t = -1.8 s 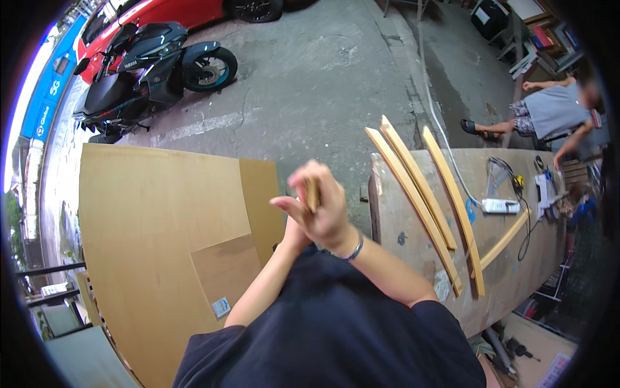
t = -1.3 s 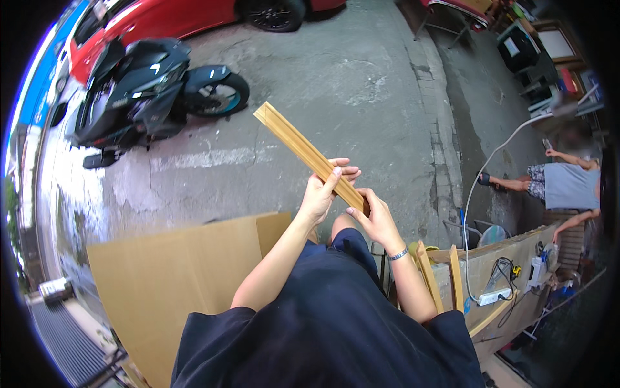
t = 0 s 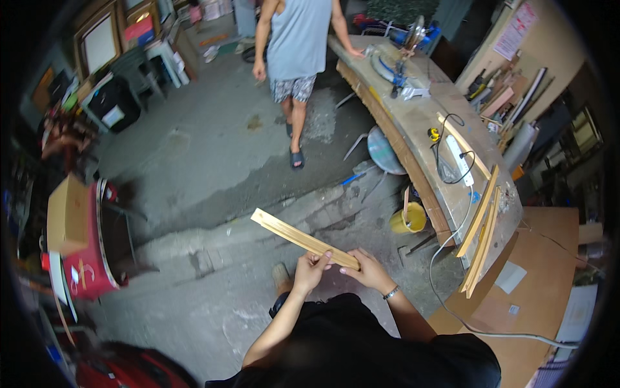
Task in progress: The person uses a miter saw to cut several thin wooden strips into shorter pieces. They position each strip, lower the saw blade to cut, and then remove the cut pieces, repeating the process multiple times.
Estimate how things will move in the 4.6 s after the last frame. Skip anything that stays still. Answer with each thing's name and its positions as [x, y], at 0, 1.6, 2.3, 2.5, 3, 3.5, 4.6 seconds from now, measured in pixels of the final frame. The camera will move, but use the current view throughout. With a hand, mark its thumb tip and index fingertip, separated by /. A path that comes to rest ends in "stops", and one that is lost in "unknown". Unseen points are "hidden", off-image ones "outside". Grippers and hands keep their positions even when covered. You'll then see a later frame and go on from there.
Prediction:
short grooved wooden strip: [305, 240] [371, 82] [367, 63] [359, 55] stops
long thin wooden strip: [480, 210] [512, 188] [437, 113] stops
left hand: [329, 253]/[330, 254] [372, 82]/[372, 83] [373, 62]/[367, 59] [367, 53]/[361, 56] [368, 62]/[358, 66] stops
right hand: [343, 270]/[348, 256] [481, 218]/[482, 227] [419, 124]/[428, 126] [392, 105]/[391, 107] [388, 104]/[381, 107] [384, 106]/[389, 110] [375, 95]/[379, 101]

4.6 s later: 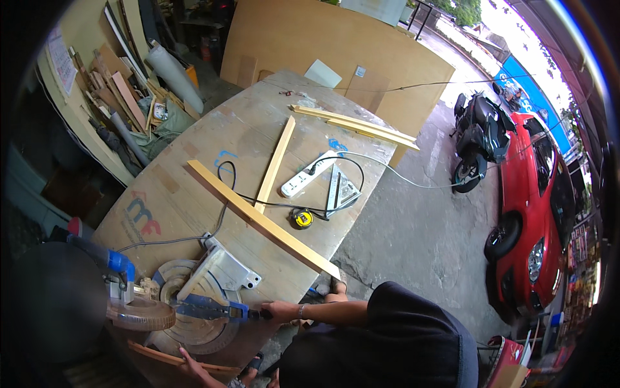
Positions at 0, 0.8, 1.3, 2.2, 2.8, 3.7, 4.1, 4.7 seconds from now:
short grooved wooden strip: [181, 362] [182, 361] [186, 371] [194, 309] [190, 321] [198, 324] [206, 323] [197, 334]
long thin wooden strip: [257, 221] [257, 221] [257, 221] [257, 221] [257, 221] [264, 212] [283, 207] [259, 343]
left hand: [179, 347]/[185, 357] [182, 346]/[183, 352] [182, 366]/[190, 364] [197, 307]/[196, 307] [198, 316]/[197, 318] [213, 329]/[200, 324] [218, 321]/[205, 309] [310, 336]/[273, 319]
right hand: [264, 323]/[257, 311] [267, 312]/[269, 298] [274, 306]/[278, 298] [282, 301]/[279, 291] [259, 282]/[256, 276] [300, 246]/[304, 228] [323, 245]/[331, 235] [374, 285]/[373, 278]

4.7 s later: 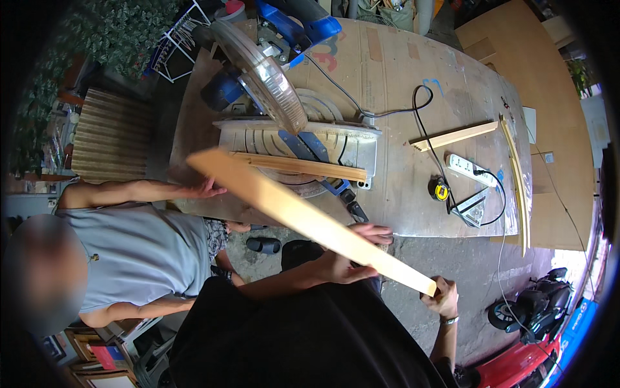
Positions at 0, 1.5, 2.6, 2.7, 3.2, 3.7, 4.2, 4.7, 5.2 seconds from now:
short grooved wooden strip: [294, 167] [282, 154] [274, 140] [274, 141] [271, 140] [269, 140] stops
long thin wooden strip: [325, 230] [282, 148] [250, 134] [247, 135] [245, 133] [240, 132] [238, 131] stops
left hand: [375, 274]/[372, 230] [279, 160]/[274, 141] [275, 156]/[282, 145] [276, 155]/[284, 144] [269, 152]/[276, 143] [271, 154]/[277, 144] [275, 154]/[282, 143] [266, 146]/[249, 145] [278, 145]/[272, 130]
right hand: [424, 291]/[430, 286] [347, 165]/[347, 148] [322, 148]/[316, 137] [317, 149]/[311, 139] [343, 144]/[340, 136] [329, 147]/[323, 138] stops

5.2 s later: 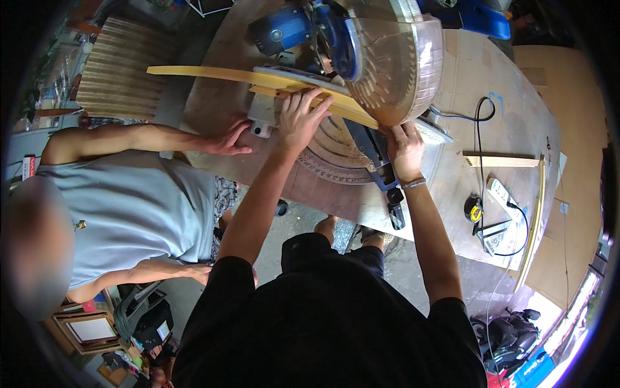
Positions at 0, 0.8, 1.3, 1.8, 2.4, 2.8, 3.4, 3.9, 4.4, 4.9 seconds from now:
short grooved wooden strip: [325, 107] [331, 108] [328, 107] [329, 106] [335, 104] [337, 105] [331, 103] [334, 102] [335, 105] [342, 110]
long thin wooden strip: [278, 81] [287, 85] [285, 84] [286, 84] [289, 80] [280, 81] [267, 79] [258, 76] [266, 78] [278, 79]
blue and silver miter saw: [358, 70] [358, 70] [358, 70] [358, 70] [358, 70] [363, 50] [367, 62] [377, 102] [357, 44] [357, 40]
left hand: [328, 114]/[327, 95] [326, 114]/[333, 100] [327, 115]/[334, 100] [327, 114]/[333, 98] [333, 116]/[337, 95] [340, 114]/[341, 94] [339, 115]/[338, 95] [341, 114]/[339, 93] [342, 115]/[338, 95] [343, 116]/[334, 101]
right hand: [391, 132]/[389, 125] [384, 126]/[382, 118] [382, 127]/[380, 119] [382, 128]/[379, 118] [406, 121]/[403, 118] unknown

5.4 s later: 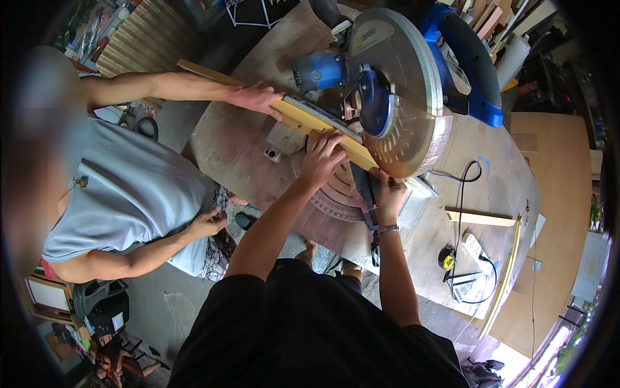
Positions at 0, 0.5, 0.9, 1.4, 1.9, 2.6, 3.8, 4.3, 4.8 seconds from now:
long thin wooden strip: [289, 110] [288, 109] [292, 107] [297, 113] [303, 118] [299, 114] [294, 114] stops
blue and silver miter saw: [383, 100] [383, 100] [383, 100] [382, 106] [384, 134] stops
left hand: [347, 159]/[342, 154] [348, 159]/[343, 148] [351, 160]/[350, 142] [346, 155]/[350, 140] [340, 153]/[340, 138] [341, 152]/[341, 137] [343, 157]/[346, 143] stops
right hand: [382, 171]/[380, 171] [377, 167]/[378, 167] [525, 109]/[505, 103] outside/[423, 19] [378, 161]/[378, 162] [375, 157]/[373, 163] [382, 160]/[380, 169] [373, 155]/[374, 160] [375, 160]/[376, 161]

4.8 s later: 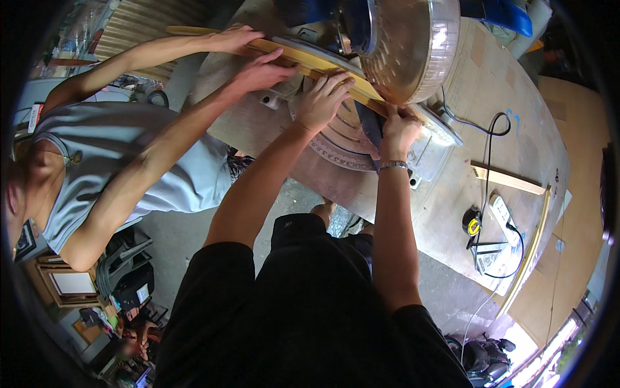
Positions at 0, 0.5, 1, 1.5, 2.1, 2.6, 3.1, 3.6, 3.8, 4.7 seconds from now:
long thin wooden strip: [289, 53] [286, 54] [295, 47] [279, 48] stops
blue and silver miter saw: [385, 51] [385, 51] [396, 22] [380, 71] [368, 87] [366, 89] [365, 90] [368, 91] [366, 93] [368, 98]
right hand: [388, 102]/[390, 104] [477, 109]/[463, 114] unknown

